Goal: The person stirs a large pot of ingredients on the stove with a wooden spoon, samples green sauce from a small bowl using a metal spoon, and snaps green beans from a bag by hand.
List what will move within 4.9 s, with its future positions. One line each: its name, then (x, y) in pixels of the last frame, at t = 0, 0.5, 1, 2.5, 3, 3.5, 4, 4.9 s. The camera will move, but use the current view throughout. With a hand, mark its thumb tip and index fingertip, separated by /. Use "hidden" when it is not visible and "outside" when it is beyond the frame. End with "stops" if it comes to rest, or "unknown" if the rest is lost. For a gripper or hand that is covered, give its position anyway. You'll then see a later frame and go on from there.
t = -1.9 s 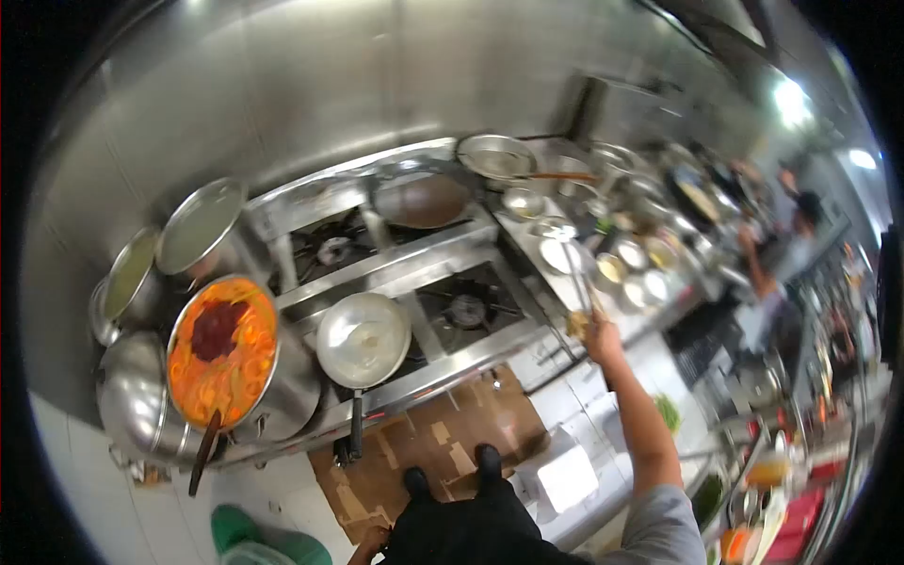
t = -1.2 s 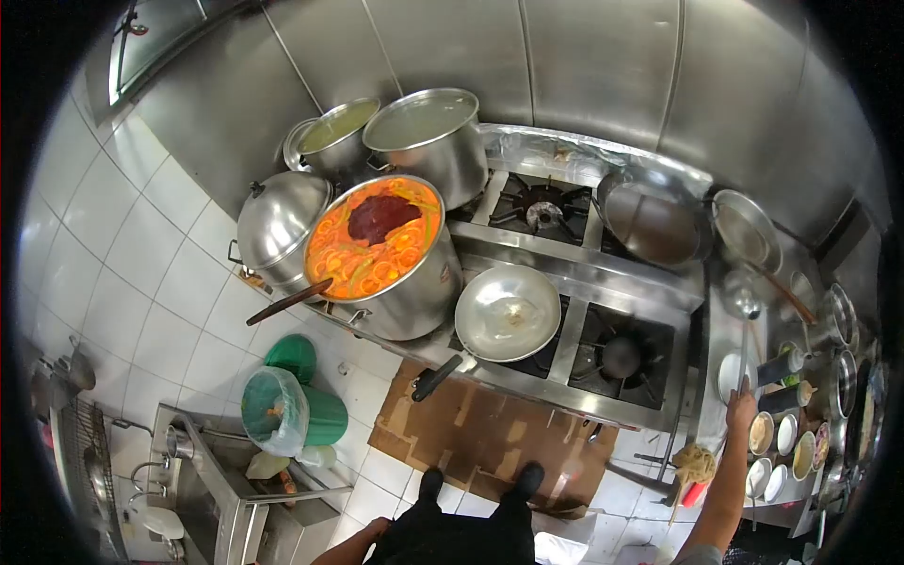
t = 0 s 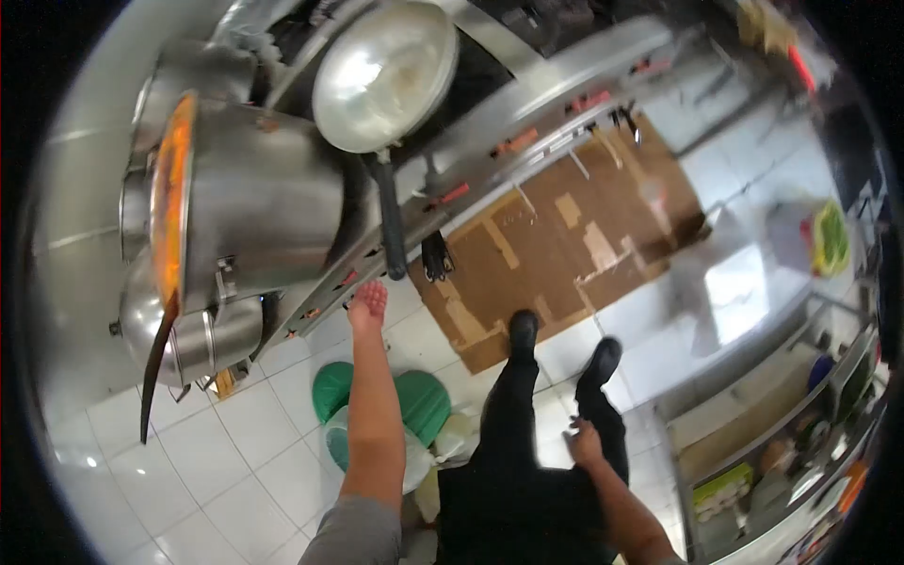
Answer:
left hand: (358, 284)/(368, 284) (334, 270)/(340, 269) stops
right hand: (563, 436)/(571, 418) (538, 436)/(543, 422) (537, 433)/(540, 417) stops

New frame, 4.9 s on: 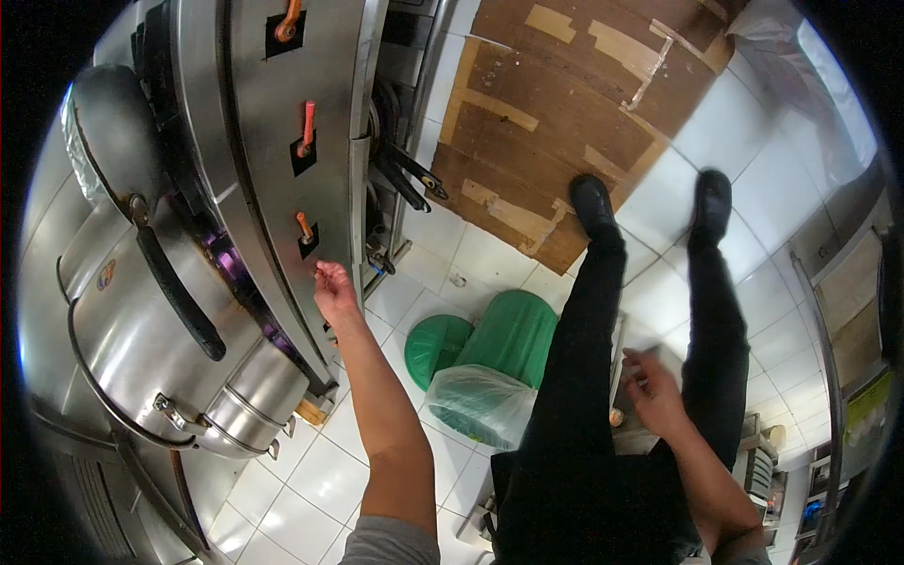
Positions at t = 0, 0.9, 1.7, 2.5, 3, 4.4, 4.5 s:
left hand: (315, 272)/(315, 267) (552, 354)/(557, 357) (581, 380)/(570, 369) (410, 313)/(419, 306) (321, 272)/(327, 266) stops
right hand: (630, 382)/(629, 352) (627, 386)/(625, 363) (662, 374)/(664, 355) (652, 365)/(651, 351) (635, 374)/(631, 362) (625, 378)/(618, 363) (625, 378)/(618, 364)

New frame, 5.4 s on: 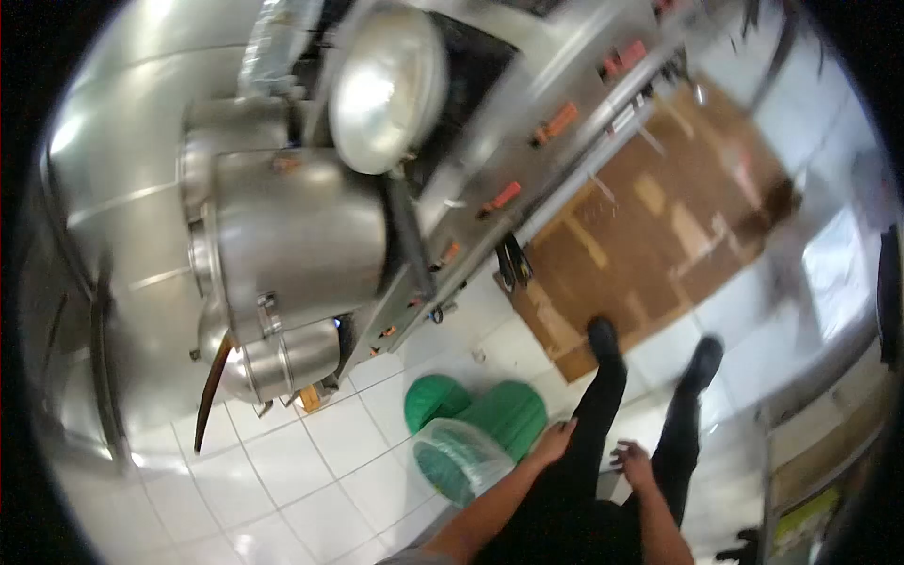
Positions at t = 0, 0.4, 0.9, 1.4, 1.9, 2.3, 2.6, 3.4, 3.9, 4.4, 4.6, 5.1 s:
long wooden spoon: (210, 388) (210, 388) (210, 388) (182, 378) (156, 324) (155, 315) (157, 340) (143, 345) (154, 311) (148, 367) (138, 364) (143, 302)
left hand: (572, 419)/(566, 423) (569, 463)/(567, 462) (528, 454)/(536, 451) (511, 449)/(520, 455) (503, 439)/(502, 438) (514, 434)/(519, 441) (516, 438)/(523, 446) (508, 431)/(516, 435) (512, 439)/(521, 441) stops
right hand: (620, 451)/(617, 442) (663, 441)/(665, 424) (219, 456)/(185, 425) (174, 379)/(189, 377) (134, 325)/(156, 321) (133, 304)/(153, 310) (140, 333)/(160, 338) (111, 333)/(122, 345) (128, 298)/(148, 302) (125, 355)/(140, 364) (106, 351)/(121, 362) (116, 290)/(133, 294)

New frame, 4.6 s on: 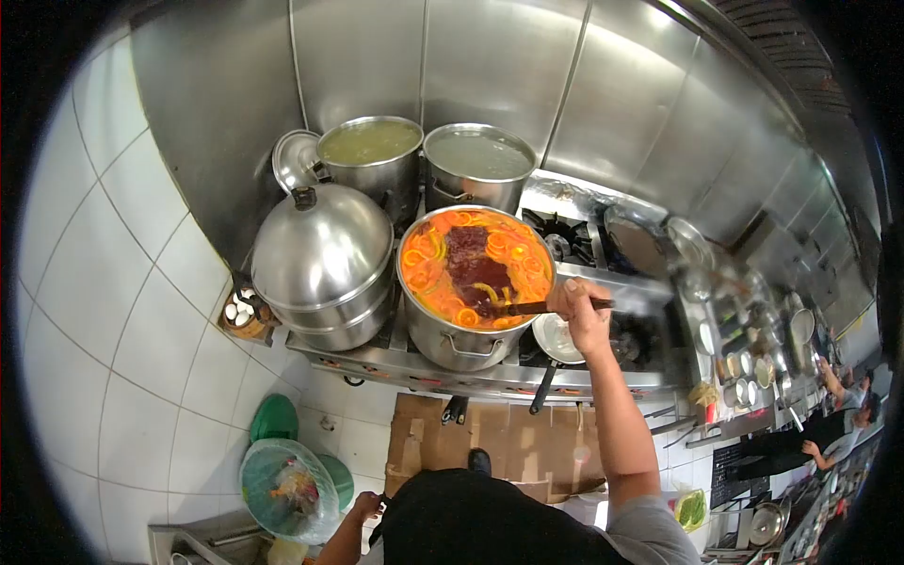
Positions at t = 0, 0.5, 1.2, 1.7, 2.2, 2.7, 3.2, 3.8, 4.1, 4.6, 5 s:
long wooden spoon: (545, 307) (546, 279) (513, 282) (557, 296) (530, 268) (522, 301) (565, 302) (524, 244) (503, 247) (520, 271) (557, 257)
right hand: (571, 282)/(570, 309) (565, 258)/(564, 283) (528, 253)/(527, 280) (593, 263)/(596, 292) (551, 246)/(545, 269) (534, 279)/(533, 306) (594, 276)/(593, 304) (547, 210)/(546, 234) (516, 214)/(513, 239) (546, 230)/(544, 255) (640, 183)/(633, 217)

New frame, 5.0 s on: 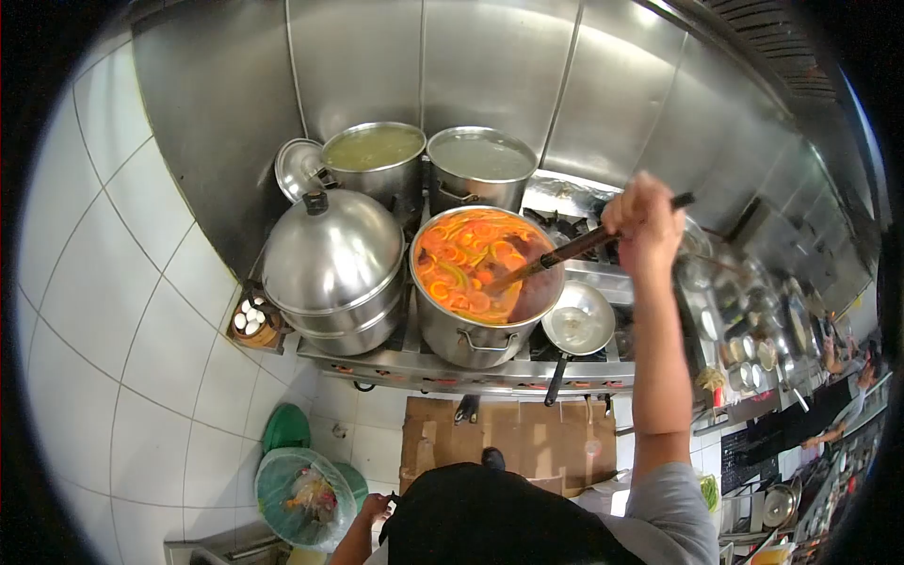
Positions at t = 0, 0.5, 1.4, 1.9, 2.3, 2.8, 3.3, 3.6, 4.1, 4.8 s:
long wooden spoon: (576, 247) (613, 193) (567, 222) (589, 243) (633, 227) (645, 223) (632, 235) (639, 198) (588, 183) (565, 230)
right hand: (647, 177)/(642, 207) (734, 85)/(734, 113) (629, 161)/(636, 203) (639, 196)/(637, 224) (737, 164)/(729, 202) (828, 143)/(825, 192) (716, 154)/(715, 192) (775, 117)/(773, 164) (676, 86)/(679, 142) (616, 155)/(626, 195)

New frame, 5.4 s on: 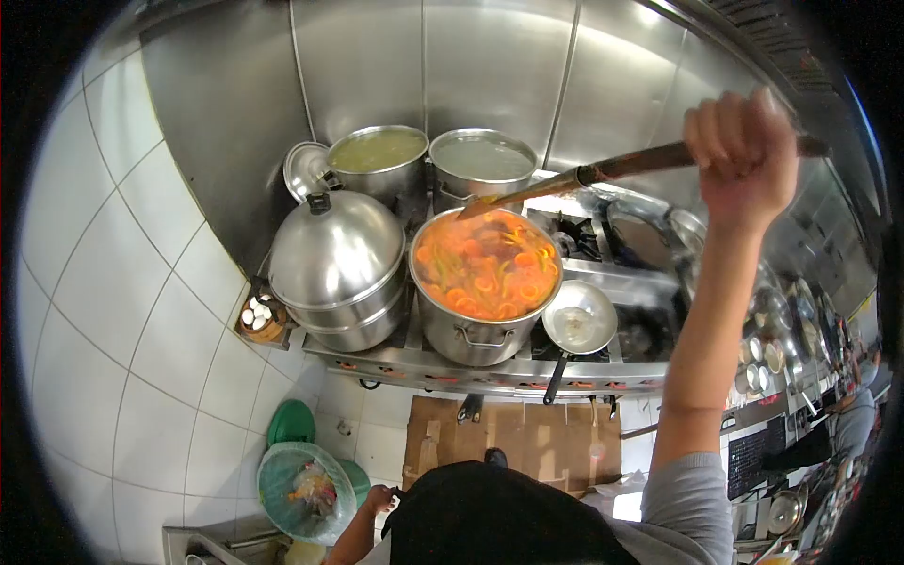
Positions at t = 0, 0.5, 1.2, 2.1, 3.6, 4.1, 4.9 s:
long wooden spoon: (614, 168) (571, 198) (574, 246) (505, 298) (503, 312) (524, 327) (510, 331)
left hand: (393, 488)/(399, 493) (395, 492)/(397, 498) (392, 488)/(393, 498) (392, 497)/(391, 504) (385, 499)/(381, 496) (383, 482)/(382, 487) (309, 239)/(308, 223)
right hand: (769, 100)/(760, 154) (682, 103)/(679, 155) (616, 198)/(613, 229) (492, 289)/(503, 302) (497, 304)/(506, 323) (517, 318)/(523, 334) (512, 360)/(534, 319)

